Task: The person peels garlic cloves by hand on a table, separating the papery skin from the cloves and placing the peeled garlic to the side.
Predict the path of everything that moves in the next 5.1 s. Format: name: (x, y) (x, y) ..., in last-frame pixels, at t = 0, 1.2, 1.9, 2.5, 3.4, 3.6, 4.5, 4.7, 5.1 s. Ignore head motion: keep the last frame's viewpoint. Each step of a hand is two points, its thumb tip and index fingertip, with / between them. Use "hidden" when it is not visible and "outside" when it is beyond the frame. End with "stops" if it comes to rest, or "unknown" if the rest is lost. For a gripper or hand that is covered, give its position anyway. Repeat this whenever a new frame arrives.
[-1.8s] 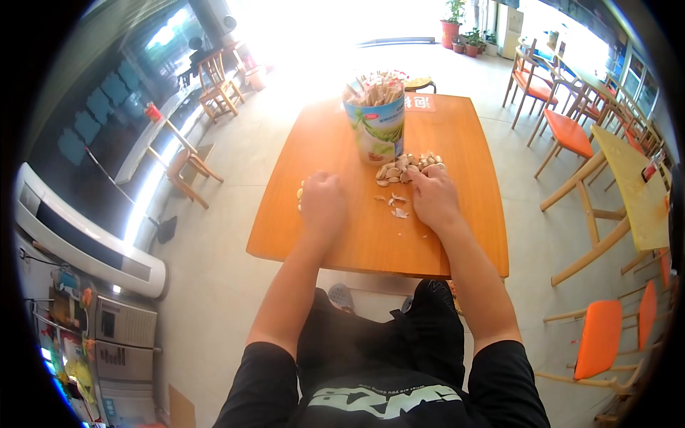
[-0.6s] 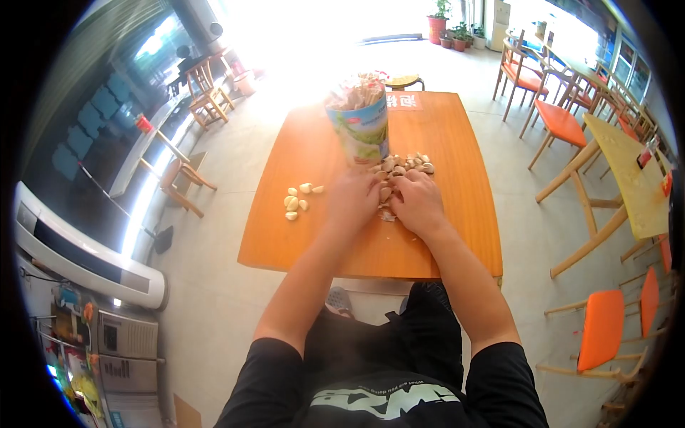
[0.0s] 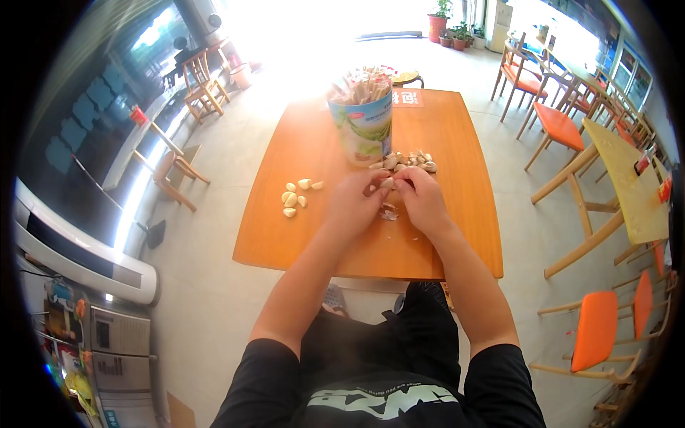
left hand: (388, 190)/(384, 181) (383, 183)/(386, 177) (371, 175)/(377, 165) (383, 180)/(383, 172) (383, 190)/(390, 180) (381, 185)/(388, 175) (381, 184)/(380, 176) (380, 187)/(381, 178) (377, 178)/(381, 172)

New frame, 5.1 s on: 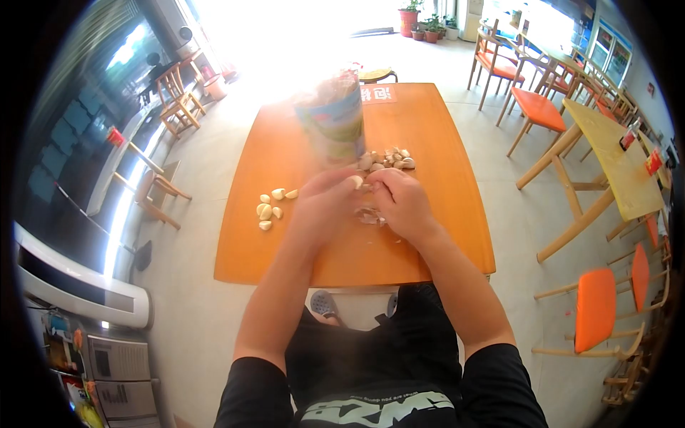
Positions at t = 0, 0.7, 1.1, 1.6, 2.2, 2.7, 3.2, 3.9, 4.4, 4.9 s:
garlic clove: (356, 182) (358, 184) (360, 187) (359, 185) (361, 186) (361, 200) (357, 183) (361, 189) (359, 187) (361, 199)
left hand: (350, 181)/(355, 174) (357, 183)/(355, 175) (360, 187)/(356, 179) (359, 185)/(356, 177) (359, 185)/(356, 178) (359, 200)/(363, 185) (351, 183)/(354, 174) (356, 186)/(358, 179) (355, 184)/(356, 177) (358, 197)/(361, 183)
right hand: (377, 185)/(374, 181) (371, 190)/(371, 184) (370, 192)/(372, 187) (370, 190)/(370, 187) (373, 189)/(376, 188) (391, 184)/(392, 185) (367, 191)/(366, 184) (371, 192)/(370, 191) (370, 191)/(370, 187) (379, 187)/(382, 189)

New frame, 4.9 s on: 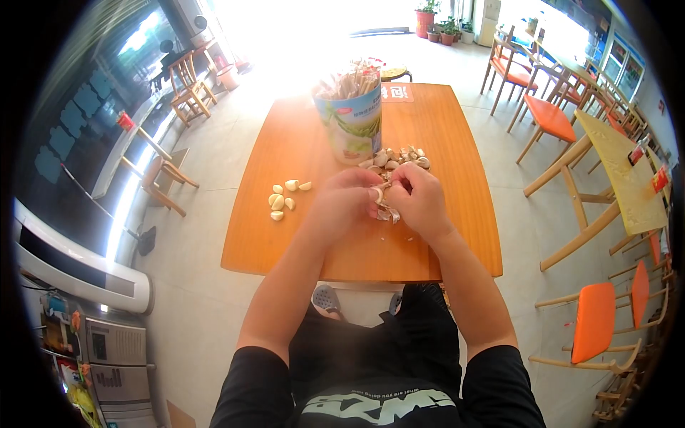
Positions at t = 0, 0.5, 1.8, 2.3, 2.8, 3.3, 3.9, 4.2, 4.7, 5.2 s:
garlic clove: (377, 195) (373, 179) (377, 185) (378, 190) (369, 178) (379, 183) (376, 182) (376, 180) (382, 182) (384, 180)
left hand: (374, 192)/(377, 179) (368, 178)/(371, 170) (369, 179)/(374, 172) (368, 188)/(377, 177) (364, 181)/(369, 170) (376, 185)/(379, 173) (371, 183)/(378, 173) (368, 181)/(374, 171) (379, 185)/(381, 175) (377, 178)/(383, 180)
right hand: (395, 184)/(398, 186) (393, 187)/(392, 185) (382, 187)/(382, 182) (399, 180)/(402, 181) (394, 189)/(399, 191) (389, 181)/(389, 177) (396, 185)/(398, 186) (392, 190)/(394, 190) (391, 176)/(390, 174) (391, 177)/(391, 176)

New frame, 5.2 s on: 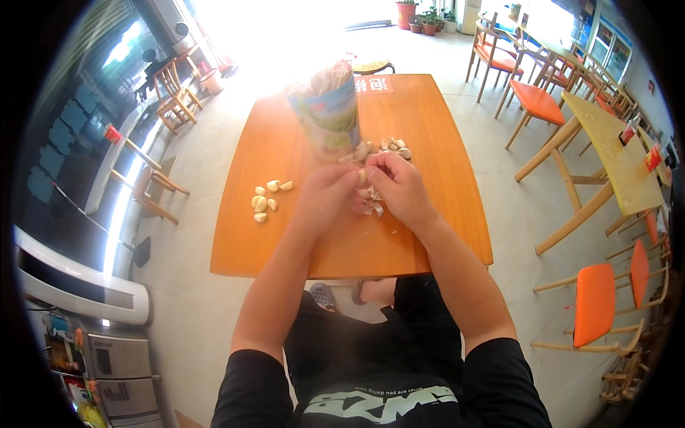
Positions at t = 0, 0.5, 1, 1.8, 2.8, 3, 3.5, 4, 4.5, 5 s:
left hand: (355, 172)/(362, 173) (351, 177)/(361, 171) (348, 174)/(356, 166) (349, 172)/(350, 170) (352, 175)/(354, 168) (355, 178)/(356, 165) (357, 187)/(357, 174) (358, 189)/(359, 174) (358, 185)/(356, 172) (352, 177)/(350, 163)
right hand: (369, 170)/(370, 169) (368, 173)/(368, 167) (366, 177)/(366, 165) (358, 185)/(363, 175) (361, 181)/(360, 173) (362, 179)/(365, 170) (362, 181)/(365, 178) (371, 180)/(367, 177) (368, 181)/(372, 178) (372, 176)/(372, 173)

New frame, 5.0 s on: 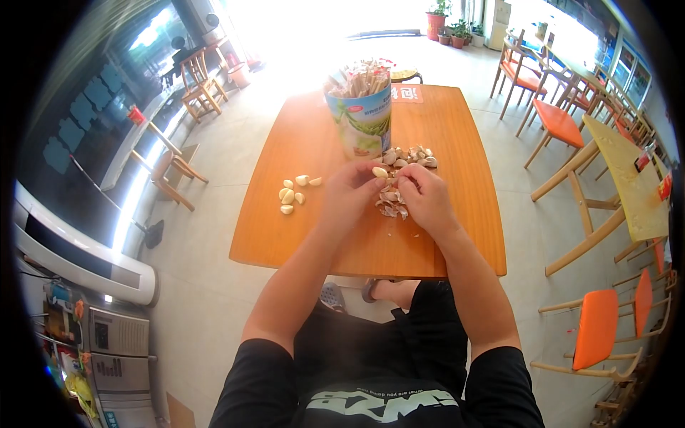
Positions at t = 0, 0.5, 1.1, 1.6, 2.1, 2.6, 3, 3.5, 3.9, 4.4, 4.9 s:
garlic clove: (380, 172) (389, 184) (392, 183) (361, 179) (331, 176) (305, 174) stops
left hand: (382, 179)/(381, 165) (387, 188)/(392, 174) (387, 188)/(391, 171) (345, 166)/(342, 149) (311, 169)/(312, 168) (386, 168)/(382, 163) (380, 163)/(380, 149) (384, 155)/(389, 153) (390, 160)/(394, 157) (383, 158)/(387, 162) (384, 157)/(392, 159)
right hand: (401, 180)/(401, 177) (396, 184)/(397, 181) (399, 182)/(398, 180) (417, 170)/(416, 164) (423, 166)/(420, 164) (422, 164)/(418, 164) (414, 167)/(411, 166) (389, 165)/(391, 159) (397, 174)/(399, 166) stops

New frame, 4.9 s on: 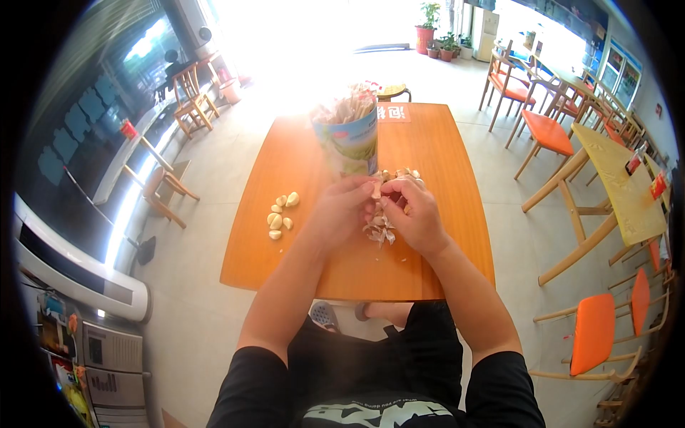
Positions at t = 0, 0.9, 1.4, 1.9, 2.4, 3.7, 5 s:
left hand: (369, 183)/(378, 184) (377, 191)/(384, 182) (383, 198)/(386, 188) (382, 202)/(384, 192) (378, 201)/(384, 189) (377, 193)/(378, 185) (380, 202)/(385, 196)
right hand: (384, 198)/(386, 191) (391, 190)/(393, 185) (397, 191)/(398, 186) (396, 195)/(395, 193) (398, 190)/(396, 189) (391, 194)/(393, 186) (400, 191)/(402, 189)

